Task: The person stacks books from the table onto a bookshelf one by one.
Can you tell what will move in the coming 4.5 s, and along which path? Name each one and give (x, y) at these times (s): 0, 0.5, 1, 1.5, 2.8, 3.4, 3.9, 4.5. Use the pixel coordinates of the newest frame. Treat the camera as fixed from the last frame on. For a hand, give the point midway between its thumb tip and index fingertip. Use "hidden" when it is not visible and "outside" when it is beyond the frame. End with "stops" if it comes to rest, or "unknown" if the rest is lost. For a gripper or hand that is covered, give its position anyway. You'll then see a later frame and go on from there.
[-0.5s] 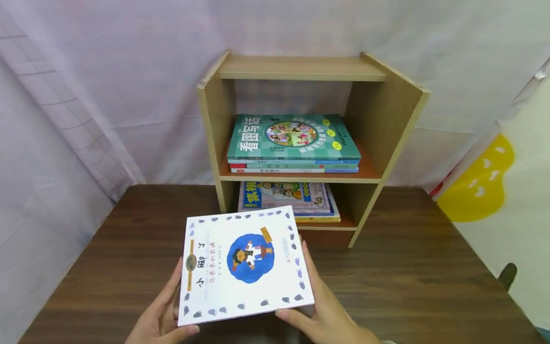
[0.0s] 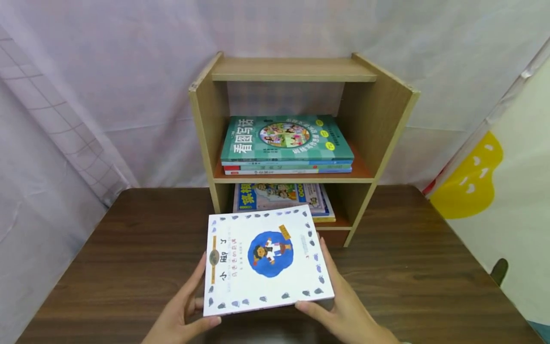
white book with blue circle picture: (265, 256) (281, 244) (281, 229) (280, 215) (279, 201) (280, 199) (280, 197) (281, 195)
left hand: (224, 280) (241, 266) (244, 247) (244, 233) (247, 223) (247, 227) (246, 234) (249, 234)
right hand: (317, 268) (332, 256) (326, 240) (324, 226) (321, 218) (325, 223) (326, 232) (324, 234)

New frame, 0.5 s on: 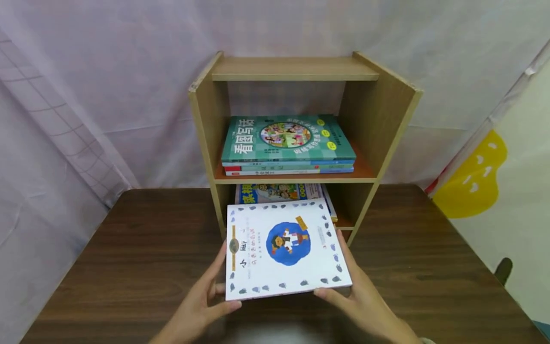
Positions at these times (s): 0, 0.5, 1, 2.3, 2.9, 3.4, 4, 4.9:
white book with blue circle picture: (283, 245) (282, 230) (282, 216) (281, 202) (282, 200) (282, 198) (282, 195) (281, 192)
left hand: (243, 268) (246, 249) (246, 234) (248, 224) (248, 228) (248, 235) (250, 235) (247, 229)
right hand: (334, 257) (328, 240) (326, 226) (323, 218) (327, 223) (328, 232) (325, 234) (326, 228)

